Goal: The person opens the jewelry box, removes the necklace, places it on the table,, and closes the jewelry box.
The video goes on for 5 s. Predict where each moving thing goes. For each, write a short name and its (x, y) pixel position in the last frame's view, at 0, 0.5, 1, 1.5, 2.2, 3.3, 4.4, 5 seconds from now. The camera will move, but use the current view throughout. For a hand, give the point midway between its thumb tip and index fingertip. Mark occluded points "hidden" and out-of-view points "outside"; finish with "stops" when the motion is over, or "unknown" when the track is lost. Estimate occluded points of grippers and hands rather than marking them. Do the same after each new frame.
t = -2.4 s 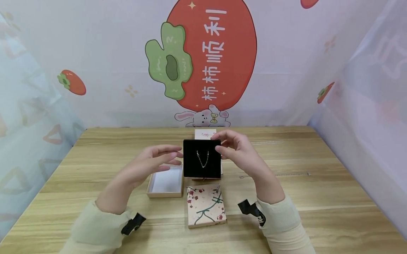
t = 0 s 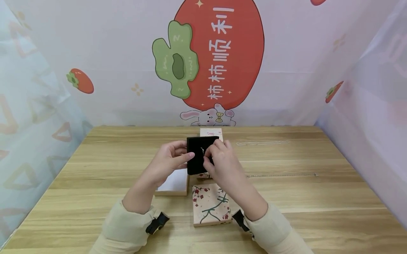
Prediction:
black foam insert: (200, 155) (205, 159) (208, 164) (209, 166) (210, 167) (207, 165) (198, 158) (199, 160)
thin beaded necklace: (202, 151) (208, 151) (213, 152) (214, 152) (216, 153) (220, 148) (223, 138) (225, 140)
left hand: (192, 151) (192, 152) (195, 156) (197, 158) (198, 160) (195, 159) (184, 153) (184, 157)
right hand: (203, 160) (210, 156) (213, 153) (213, 153) (217, 151) (228, 142) (242, 130) (245, 129)

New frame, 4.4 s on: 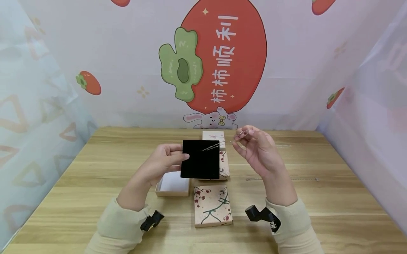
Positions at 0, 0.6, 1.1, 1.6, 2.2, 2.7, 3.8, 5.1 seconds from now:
black foam insert: (201, 159) (201, 161) (198, 164) (198, 166) (197, 168) (196, 169) (198, 176) (184, 179)
thin beaded necklace: (226, 140) (228, 143) (232, 142) (237, 143) (239, 142) (239, 143) (237, 145) (247, 174)
left hand: (187, 154) (187, 158) (185, 160) (185, 162) (183, 165) (183, 166) (185, 168) (170, 171)
right hand: (244, 134) (246, 133) (255, 128) (262, 126) (268, 124) (269, 124) (246, 125) (254, 158)

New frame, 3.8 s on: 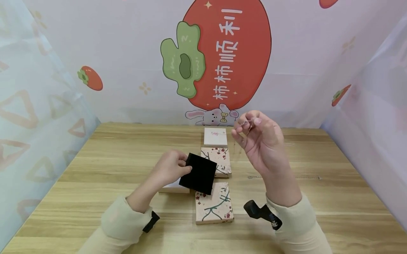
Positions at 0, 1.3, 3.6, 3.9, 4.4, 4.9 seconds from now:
black foam insert: (199, 174) (185, 176) (177, 175) (172, 172) (164, 170) (162, 169)
thin beaded necklace: (239, 143) (249, 177) (282, 201) (297, 198) stops
left hand: (186, 165) (172, 168) (163, 166) (157, 166) (150, 167) (147, 164)
right hand: (249, 123) (256, 156) (321, 196) (299, 173) (235, 153) (190, 166)

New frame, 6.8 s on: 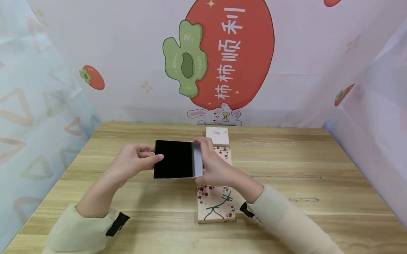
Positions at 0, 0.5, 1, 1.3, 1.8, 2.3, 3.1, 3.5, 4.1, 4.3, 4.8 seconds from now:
black foam insert: (174, 159) (182, 159) (190, 161) (193, 161) (197, 160) (206, 152) (209, 153) (208, 154) (206, 157) stops
jewelry box base: (196, 161) (207, 164) (219, 166) (222, 166) (206, 161) (211, 152) (218, 155) (219, 156) (220, 159) stops
left hand: (156, 153) (165, 152) (176, 156) (179, 156) (184, 155) (184, 139) (191, 153) (191, 153) (195, 141) stops
right hand: (191, 160) (198, 162) (202, 164) (201, 165) (204, 163) (212, 156) (216, 156) (216, 156) (214, 158) stops

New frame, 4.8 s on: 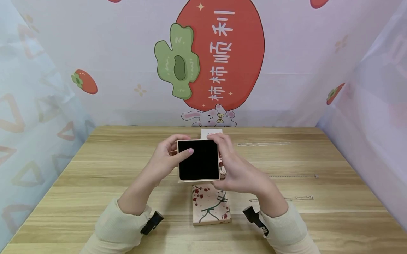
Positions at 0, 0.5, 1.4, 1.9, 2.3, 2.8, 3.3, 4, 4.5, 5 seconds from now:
black foam insert: (198, 160) (197, 161) (198, 159) (205, 154) (202, 156) (196, 156) (189, 158) (186, 158) (180, 156) (182, 159)
jewelry box base: (198, 162) (197, 163) (198, 161) (205, 155) (202, 157) (196, 157) (189, 158) (186, 158) (180, 156) (182, 160)
floral jewelry box lid: (211, 203) (211, 203) (211, 203) (211, 203) (211, 203) (211, 203) (211, 203) (211, 204) (218, 196) (213, 172)
left hand: (188, 146) (187, 148) (189, 145) (182, 151) (181, 155) (176, 153) (169, 155) (166, 156) (159, 155) (164, 157)
right hand: (207, 161) (205, 162) (206, 160) (213, 155) (210, 157) (211, 160) (213, 190) (209, 208) (218, 200) (215, 180)

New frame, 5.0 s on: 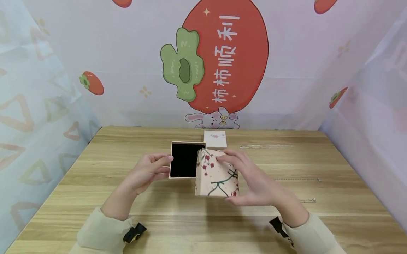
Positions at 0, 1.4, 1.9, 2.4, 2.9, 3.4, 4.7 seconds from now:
jewelry box base: (186, 161) (183, 171) (183, 173) (183, 174) hidden hidden hidden
floral jewelry box lid: (218, 174) (205, 165) (205, 166) (205, 167) (203, 164) (203, 161) (219, 182)
left hand: (168, 158) (184, 161) (186, 161) (187, 161) (187, 161) (186, 158) (200, 180)
right hand: (219, 181) (204, 171) (204, 172) (203, 172) (207, 162) (214, 152) (230, 174)

